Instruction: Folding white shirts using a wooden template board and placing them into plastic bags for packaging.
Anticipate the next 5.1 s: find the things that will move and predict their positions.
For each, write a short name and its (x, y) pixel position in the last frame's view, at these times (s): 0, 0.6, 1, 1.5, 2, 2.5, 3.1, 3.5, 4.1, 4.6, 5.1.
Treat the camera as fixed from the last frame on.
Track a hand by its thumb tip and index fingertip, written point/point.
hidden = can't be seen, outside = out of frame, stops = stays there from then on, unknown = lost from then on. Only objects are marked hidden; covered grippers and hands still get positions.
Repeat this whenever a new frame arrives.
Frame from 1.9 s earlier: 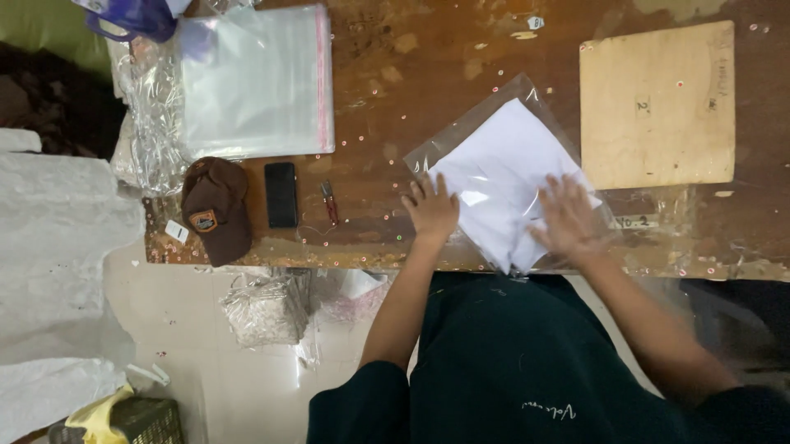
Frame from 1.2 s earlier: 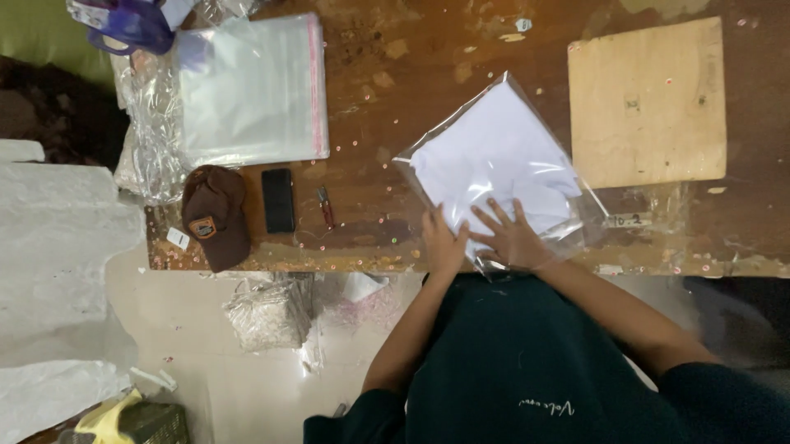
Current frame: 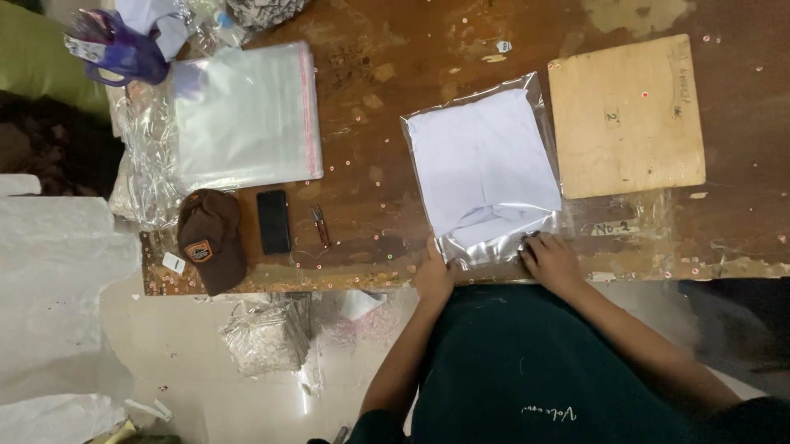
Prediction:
folded white shirt in clear plastic bag: (483, 170) (477, 152) (476, 153) (475, 149) (473, 151) (479, 152) stops
left hand: (456, 263)/(432, 233) (446, 250)/(433, 220) (447, 235)/(443, 225) (448, 234)/(448, 224) (451, 235)/(452, 222) (450, 241)/(451, 225) (445, 252)/(445, 245) (437, 243)/(444, 244) (416, 234)/(424, 241) (418, 246)/(426, 226) (430, 245)/(427, 241)
right hand: (521, 252)/(526, 244) (512, 241)/(528, 205) (481, 218)/(486, 193) (464, 177)/(481, 176) (478, 173)/(480, 173) (488, 184)/(489, 176) (455, 263)/(450, 255) (449, 265)/(451, 262) unknown

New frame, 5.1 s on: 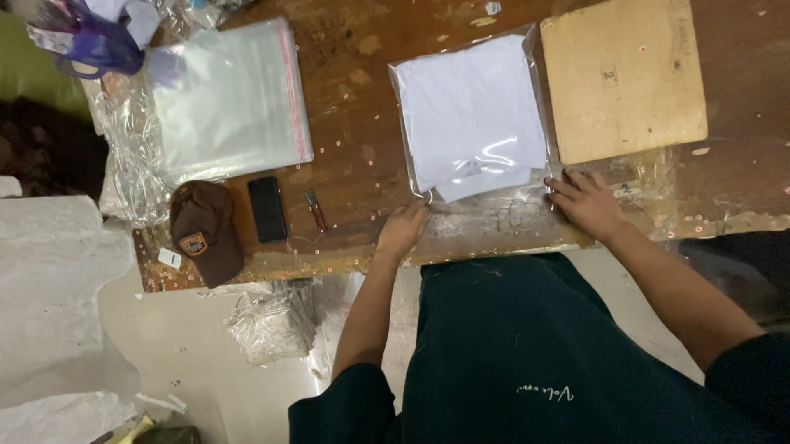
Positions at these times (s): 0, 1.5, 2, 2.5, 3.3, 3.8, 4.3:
folded white shirt in clear plastic bag: (472, 121) (477, 136) (470, 147) (447, 177) (441, 170) (449, 183) (441, 218)
left hand: (427, 216)/(424, 213) (446, 184)/(440, 161) (433, 197)/(424, 174) (432, 198)/(424, 171) (421, 185)/(421, 160) (429, 203)/(426, 175) (417, 244)/(416, 214)
right hand: (554, 197)/(551, 194) (508, 193)/(508, 164) (506, 199)/(504, 171) (457, 195)/(465, 159) (446, 180)/(451, 151) (449, 193)/(457, 162) (431, 181)/(440, 145)

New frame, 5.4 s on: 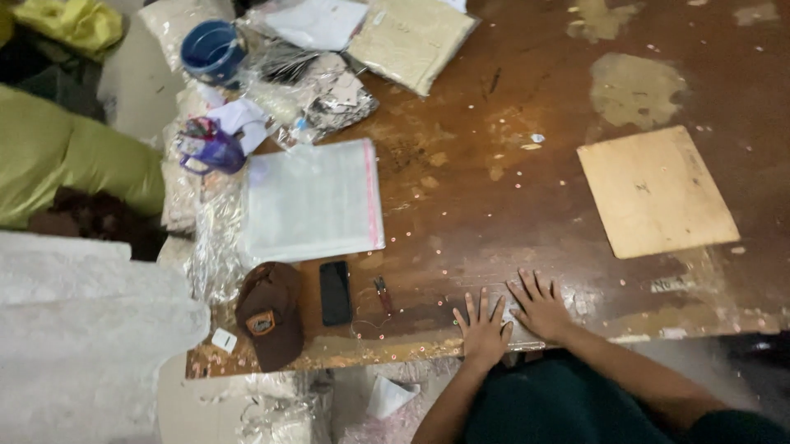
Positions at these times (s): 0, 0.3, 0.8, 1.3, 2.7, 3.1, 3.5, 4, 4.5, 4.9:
white collared shirt: hidden hidden hidden outside outside outside outside (684, 362) (676, 268) (505, 260)
left hand: (512, 323)/(502, 298) (511, 327)/(500, 301) (538, 352)/(515, 335) outside outside outside outside (648, 369)/(636, 366) (560, 330)/(556, 339) (445, 313)/(428, 295)
right hand: (510, 312)/(507, 280) (512, 313)/(509, 284) (519, 325)/(514, 291) outside outside outside (582, 386)/(568, 387) (757, 363)/(744, 356) (660, 193)/(648, 174) (507, 272)/(507, 248)

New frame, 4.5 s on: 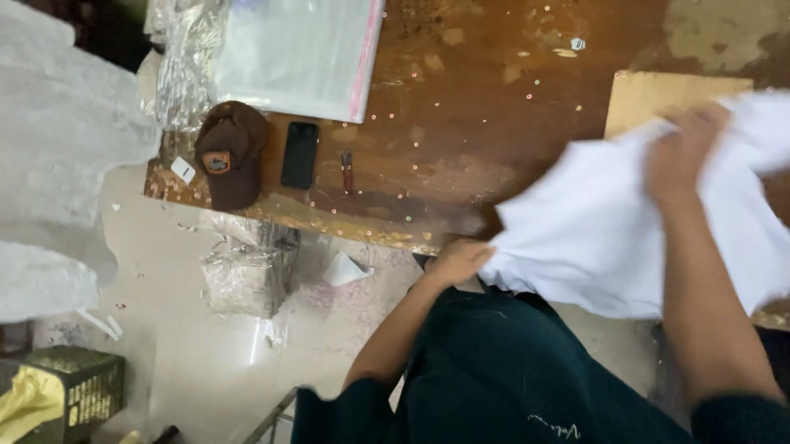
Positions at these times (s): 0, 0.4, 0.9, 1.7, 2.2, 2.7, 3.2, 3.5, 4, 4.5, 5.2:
white collared shirt: (630, 228) (473, 172) (515, 174) (521, 172) stops
wooden template board: (667, 101) (667, 101) (667, 101) (681, 139) (643, 63) (445, 160) (445, 165) (446, 164) (450, 156) stops
left hand: (492, 252)/(486, 259) (395, 205)/(385, 183) (455, 161)/(457, 139) (458, 184)/(454, 161) (430, 172)/(429, 153) (378, 183)/(371, 175) (379, 189)/(374, 178) (375, 185)/(371, 181) (309, 137)/(283, 115) (316, 143)/(288, 121) (419, 249)/(419, 245)
right hand: (663, 147)/(662, 122) (472, 186)/(482, 161) (558, 205)/(587, 197) (702, 166)/(736, 181) (687, 105)/(710, 92) (471, 121)/(476, 103) (468, 233)/(468, 206) (466, 231)/(468, 207) (466, 227)/(470, 200) (468, 225)/(473, 199) (582, 265)/(551, 271)

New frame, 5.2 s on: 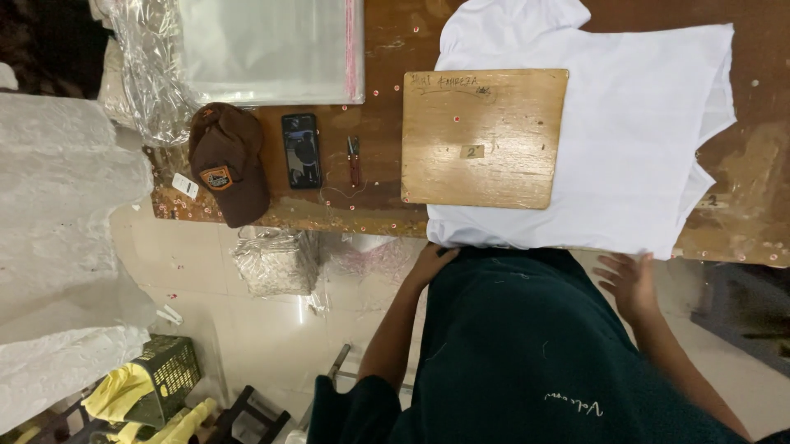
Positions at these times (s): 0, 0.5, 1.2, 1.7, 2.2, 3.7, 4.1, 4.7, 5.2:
white collared shirt: (575, 133) (576, 136) (578, 138) (586, 131) (578, 119) (565, 140) (562, 140) (551, 134) (485, 140)
left hand: (458, 249)/(456, 238) (459, 236)/(445, 248) (464, 231)/(460, 240) (495, 215)/(503, 194) (477, 166)/(478, 142) (507, 95)/(498, 65) (545, 110)/(534, 92) (675, 205)/(695, 177) (450, 198)/(451, 190)
right hand: (652, 252)/(610, 254) (637, 243)/(609, 253) (669, 230)/(655, 230) (571, 237)/(577, 209) (695, 179)/(722, 159) (650, 110)/(667, 78) (704, 98)/(728, 75) (710, 73)/(719, 74) (458, 83)/(448, 74)

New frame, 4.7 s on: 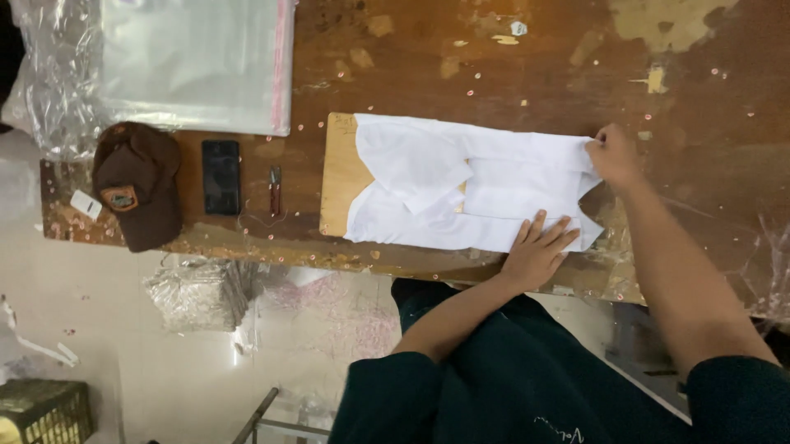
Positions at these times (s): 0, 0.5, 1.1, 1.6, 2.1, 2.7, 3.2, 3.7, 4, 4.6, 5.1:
white collared shirt: (469, 185) (398, 189) (394, 196) (418, 182) (422, 182) (429, 180) (434, 178) (439, 173) (443, 173) (438, 182) (427, 192)
wooden template board: (344, 175) (344, 175) (341, 174) (464, 248) (451, 254) (410, 262) (458, 244) (476, 249) (524, 287) (607, 162) (607, 162)
left hand: (563, 255)/(577, 231) (370, 239)/(374, 231) (343, 233)/(338, 238) (362, 261)/(365, 253) (379, 241)/(376, 238) (386, 232)/(383, 228) (401, 179)/(401, 156) (419, 161)/(420, 132) (419, 158)/(422, 130) (402, 219)/(386, 198) (408, 234)/(381, 227)
right hand: (588, 145)/(595, 146) (373, 132)/(367, 123) (403, 145)/(409, 127) (491, 169)/(476, 162) (492, 195)/(500, 188) (505, 190)/(513, 184) (472, 251)/(467, 249) (474, 268)/(470, 267) (571, 334)/(564, 334) (591, 246)/(607, 238) (465, 178)/(482, 174)

